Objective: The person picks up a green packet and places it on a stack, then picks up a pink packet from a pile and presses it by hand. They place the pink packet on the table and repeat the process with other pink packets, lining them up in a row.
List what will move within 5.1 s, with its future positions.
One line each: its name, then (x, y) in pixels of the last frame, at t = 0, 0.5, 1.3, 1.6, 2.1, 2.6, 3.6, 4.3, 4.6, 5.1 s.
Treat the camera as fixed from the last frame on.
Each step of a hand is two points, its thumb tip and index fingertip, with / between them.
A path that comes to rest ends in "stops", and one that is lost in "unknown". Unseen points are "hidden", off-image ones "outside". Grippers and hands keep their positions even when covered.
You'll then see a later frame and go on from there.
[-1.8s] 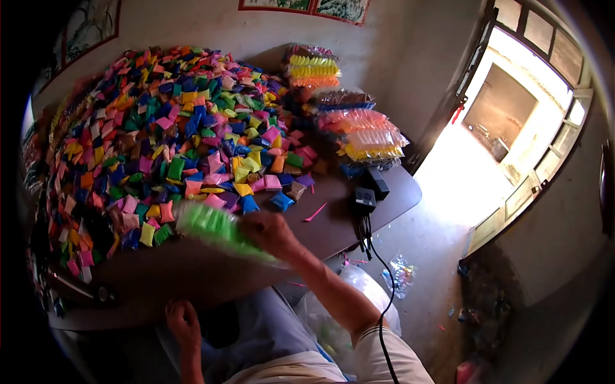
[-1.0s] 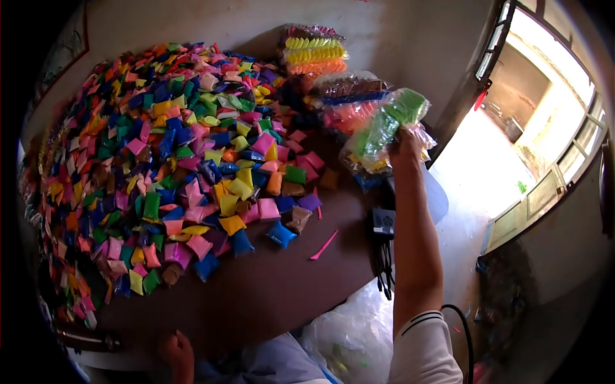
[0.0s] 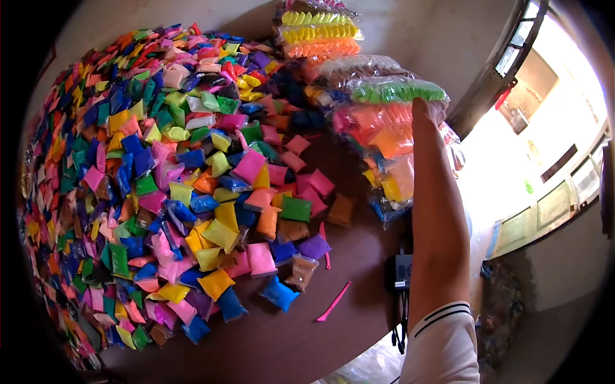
small pink packet: (175, 270) (175, 270) (175, 270) (175, 270) (175, 270) (175, 270) outside outside outside outside

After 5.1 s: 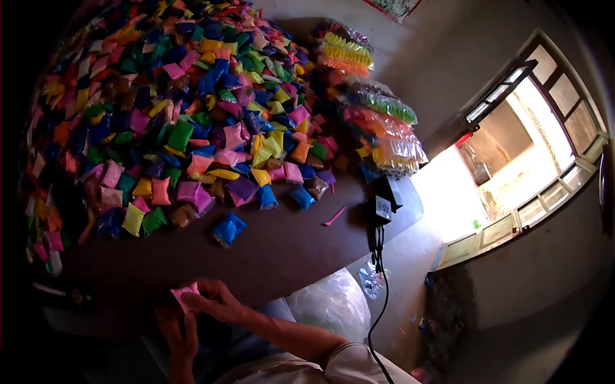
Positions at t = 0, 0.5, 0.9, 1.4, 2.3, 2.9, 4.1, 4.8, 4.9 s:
small pink packet: (185, 296) (184, 299) (186, 299) (190, 297) (198, 301) stops
left hand: (188, 312)/(184, 303) (188, 313)/(187, 305) (193, 312)/(188, 301) (189, 311)/(187, 308) (189, 315)/(190, 316) stops
right hand: (188, 296)/(181, 293) (185, 298)/(181, 298) (184, 303)/(180, 298) (182, 300)/(186, 300) (187, 301)/(189, 306) (184, 301)/(192, 307) (185, 299)/(182, 299) (185, 302)/(180, 295) (187, 301)/(181, 293)

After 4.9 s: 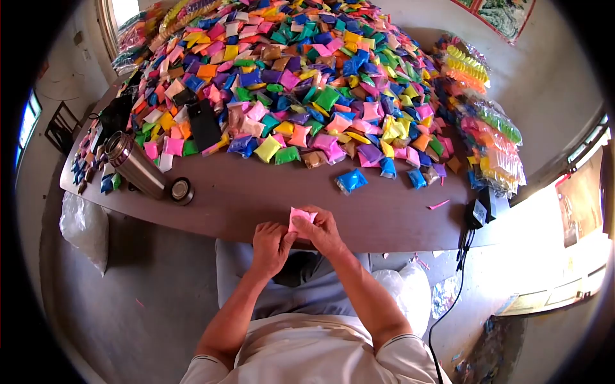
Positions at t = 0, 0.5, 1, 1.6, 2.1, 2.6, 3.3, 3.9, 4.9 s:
small pink packet: (302, 222) (302, 224) (302, 227) (297, 227) (295, 230) (297, 229) (291, 227) (290, 232) (295, 221)
left hand: (297, 230)/(286, 234) (297, 231)/(288, 235) (298, 235)/(288, 235) (292, 236)/(286, 235) (286, 237)/(285, 237) (289, 236)/(285, 235) (290, 237)/(286, 239) (291, 241)/(287, 237) (296, 236)/(291, 224)
right hand: (296, 217)/(292, 211) (299, 215)/(296, 212) (295, 219)/(293, 216) (292, 223)/(289, 216) (287, 227)/(291, 227) (293, 222)/(296, 231) (294, 220)/(296, 223) (292, 222)/(298, 223) (307, 219)/(306, 211)

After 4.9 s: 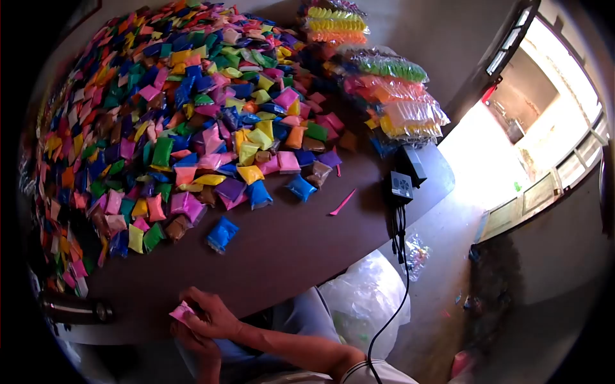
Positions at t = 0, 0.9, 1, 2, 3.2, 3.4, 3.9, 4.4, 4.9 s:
small pink packet: (183, 313) (179, 308) (178, 309) (181, 296) (183, 305) (183, 305) (188, 304) (191, 301) (190, 307)
left hand: (194, 324)/(187, 311) (165, 312)/(170, 303) (166, 312)/(172, 303) (179, 309)/(179, 304) (185, 319)/(188, 312) (184, 316)/(188, 310) (186, 318)/(191, 309) (186, 317)/(190, 310) (184, 318)/(191, 315)
right hand: (186, 313)/(185, 301) (180, 307)/(188, 302) (178, 308)/(187, 302) (185, 300)/(185, 299) (181, 306)/(184, 310) (180, 306)/(183, 307) (182, 307)/(189, 314) (188, 306)/(193, 307) (183, 301)/(189, 310)

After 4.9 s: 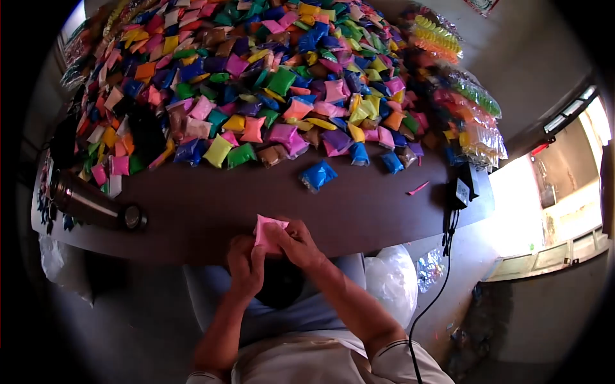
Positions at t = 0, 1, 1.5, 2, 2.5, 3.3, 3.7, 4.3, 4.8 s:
small pink packet: (270, 233) (269, 232) (272, 236) (285, 230) (260, 228) (264, 230) (262, 230) (217, 195) (184, 197)
left hand: (261, 243)/(262, 243) (259, 241)/(264, 241) (260, 241)/(265, 246) (258, 246)/(266, 250) (269, 243)/(267, 243) (270, 245)/(267, 246) (267, 246)/(264, 246) (271, 248)/(266, 252) (270, 256)/(269, 243)
right hand: (269, 224)/(265, 237) (274, 233)/(255, 226) (276, 239)/(263, 219) (276, 226)/(283, 220) (270, 229)/(266, 226) (267, 229)/(262, 224) (268, 228)/(260, 224) (221, 188)/(226, 177) (185, 194)/(189, 176)

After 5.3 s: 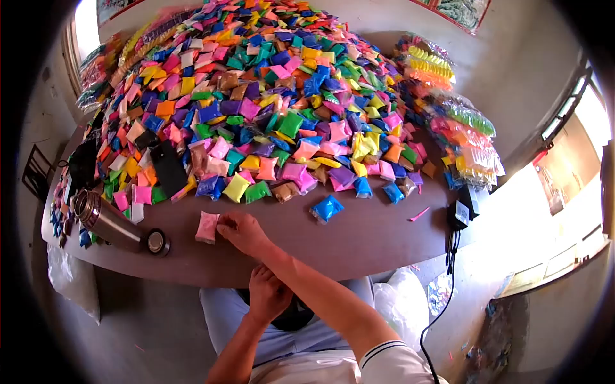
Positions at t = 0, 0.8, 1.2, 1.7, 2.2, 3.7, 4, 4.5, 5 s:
small pink packet: (332, 149) (332, 149) (335, 146) (289, 258) (288, 264) (293, 266) (295, 268) (295, 263) (292, 263)
right hand: (221, 222)/(223, 219) (337, 152)/(339, 141) (342, 148)/(341, 142) (300, 258)/(293, 258) (291, 265)/(288, 259) (295, 263)/(288, 262) (294, 265)/(288, 261) stops

